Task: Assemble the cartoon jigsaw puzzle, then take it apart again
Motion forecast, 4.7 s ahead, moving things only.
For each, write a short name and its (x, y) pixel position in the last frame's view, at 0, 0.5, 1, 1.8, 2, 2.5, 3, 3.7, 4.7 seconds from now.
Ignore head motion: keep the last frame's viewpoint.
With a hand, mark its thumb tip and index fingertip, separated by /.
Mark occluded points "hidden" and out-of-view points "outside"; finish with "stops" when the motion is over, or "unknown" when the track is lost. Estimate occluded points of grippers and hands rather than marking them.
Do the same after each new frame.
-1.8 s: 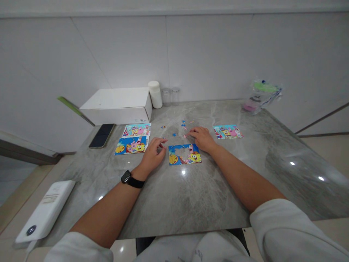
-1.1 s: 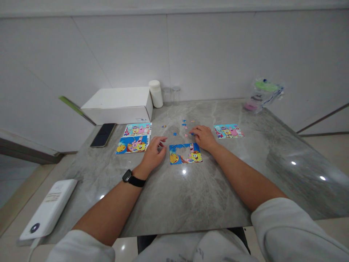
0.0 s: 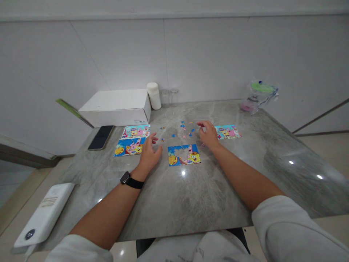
left hand: (160, 146)/(156, 134) (160, 146)/(158, 135) (161, 147)/(159, 135) (162, 147)/(160, 136) (162, 147)/(160, 136) (162, 147)/(161, 136) stops
right hand: (201, 129)/(197, 124) (216, 119)/(213, 113) (210, 123)/(207, 120) (208, 134)/(205, 133) (207, 135)/(205, 134) (190, 124)/(190, 123) unknown

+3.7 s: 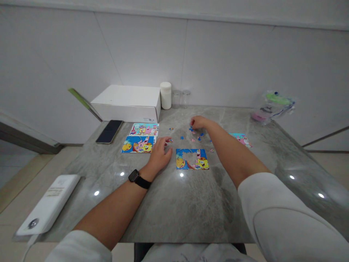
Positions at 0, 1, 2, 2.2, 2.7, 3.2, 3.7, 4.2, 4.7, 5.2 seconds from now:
small blue jigsaw piece: (190, 125) (191, 127) (183, 153) stops
left hand: (170, 148)/(171, 139) (170, 149)/(172, 140) (180, 152)/(179, 153) (179, 152)/(179, 154) (183, 164)/(181, 155) (183, 165)/(181, 158) (182, 166)/(183, 158) (183, 166)/(183, 159) (183, 166)/(182, 162) (179, 155)/(178, 153)
right hand: (195, 130)/(192, 127) (195, 132)/(192, 130) (183, 152)/(182, 152) (183, 154)/(181, 153) (186, 156)/(184, 156) (186, 157)/(183, 157) (185, 157)/(182, 157) (186, 158)/(183, 158) (187, 154)/(186, 154) (201, 138)/(199, 138)

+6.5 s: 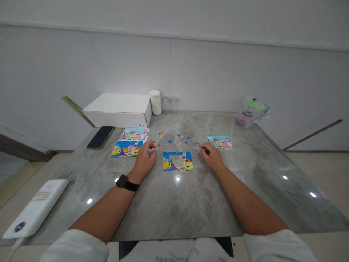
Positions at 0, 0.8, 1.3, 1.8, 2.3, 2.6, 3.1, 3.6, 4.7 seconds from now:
small blue jigsaw piece: (189, 138) (189, 138) (189, 138) (189, 138) (181, 149) (176, 151) (169, 154) (168, 156) (172, 155)
left hand: (154, 150)/(155, 143) (154, 152)/(155, 144) (153, 152)/(155, 144) (153, 152)/(156, 145) (157, 155)/(161, 151) (161, 159)/(164, 155) (165, 168)/(168, 163) (168, 169)/(170, 165) (168, 169)/(172, 163)
right hand: (201, 149)/(199, 148) (202, 143)/(199, 141) (192, 139)/(189, 138) (191, 141)/(190, 140) (181, 152)/(182, 149) (177, 153)/(177, 152) (172, 154)/(169, 155) (172, 155)/(169, 155) (216, 158)/(212, 157)

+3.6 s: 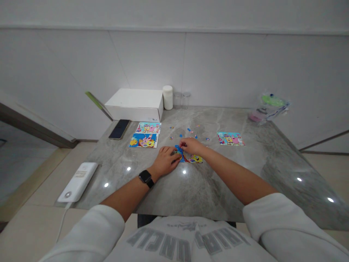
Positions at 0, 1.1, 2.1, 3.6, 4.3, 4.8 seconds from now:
pink and blue patterned jigsaw piece: (171, 138) (171, 138) (171, 138) (175, 138) (178, 138) (182, 142)
left hand: (179, 160)/(181, 157) (179, 161)/(183, 155) (170, 137)/(172, 132) (173, 139)/(174, 138) (176, 140)/(177, 139) (179, 143)/(181, 142)
right hand: (183, 148)/(180, 148) (225, 153)/(221, 152) (212, 136)/(209, 133) (209, 138)/(206, 136) (203, 139)/(199, 136) (183, 143)/(182, 140)

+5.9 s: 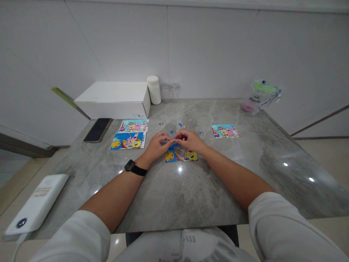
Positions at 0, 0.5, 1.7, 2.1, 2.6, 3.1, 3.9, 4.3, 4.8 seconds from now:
pink and blue patterned jigsaw piece: (173, 140) (178, 153) (177, 151) (177, 147) (177, 147) (176, 149) (175, 149) (175, 150) (179, 149)
left hand: (173, 141)/(172, 143) (175, 155)/(174, 149) (177, 158)/(175, 151) (176, 150)/(175, 150) (176, 150)/(175, 149) (173, 147)/(174, 147) (171, 149)/(173, 148) (172, 150)/(173, 148) (176, 157)/(173, 149)
right hand: (175, 141)/(174, 140) (181, 154)/(179, 154) (181, 152)/(178, 152) (179, 148)/(177, 149) (178, 148)/(178, 149) (179, 149)/(177, 149) (178, 149)/(175, 150) (177, 149)/(175, 151) (182, 149)/(179, 150)

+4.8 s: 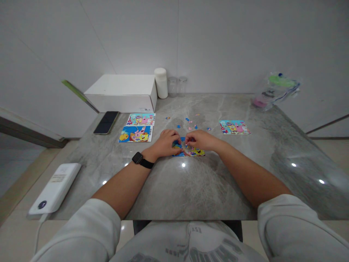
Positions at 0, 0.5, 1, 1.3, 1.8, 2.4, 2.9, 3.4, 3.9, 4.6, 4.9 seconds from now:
multicolored jigsaw piece: (168, 118) (168, 118) (168, 118) (168, 118) (168, 118) (168, 118) (168, 118) (168, 120) (184, 128) (187, 138) (186, 144)
left hand: (183, 151)/(180, 144) (182, 147)/(181, 143) (180, 142)/(180, 141) (179, 141)/(179, 140) (170, 132)/(173, 127) (164, 129)/(164, 120) (164, 127)/(162, 119) (162, 126)/(160, 119) (165, 128)/(168, 123) (179, 139)/(180, 136) (185, 151)/(180, 146)
right hand: (189, 144)/(186, 145) (190, 145)/(187, 146) (188, 142)/(184, 143) (188, 146)/(185, 144) (189, 141)/(186, 141) (201, 122)/(198, 118) (172, 119)/(169, 114) (171, 123)/(168, 123) (185, 129)/(185, 129) (187, 137)/(188, 139) (190, 145)/(187, 146)

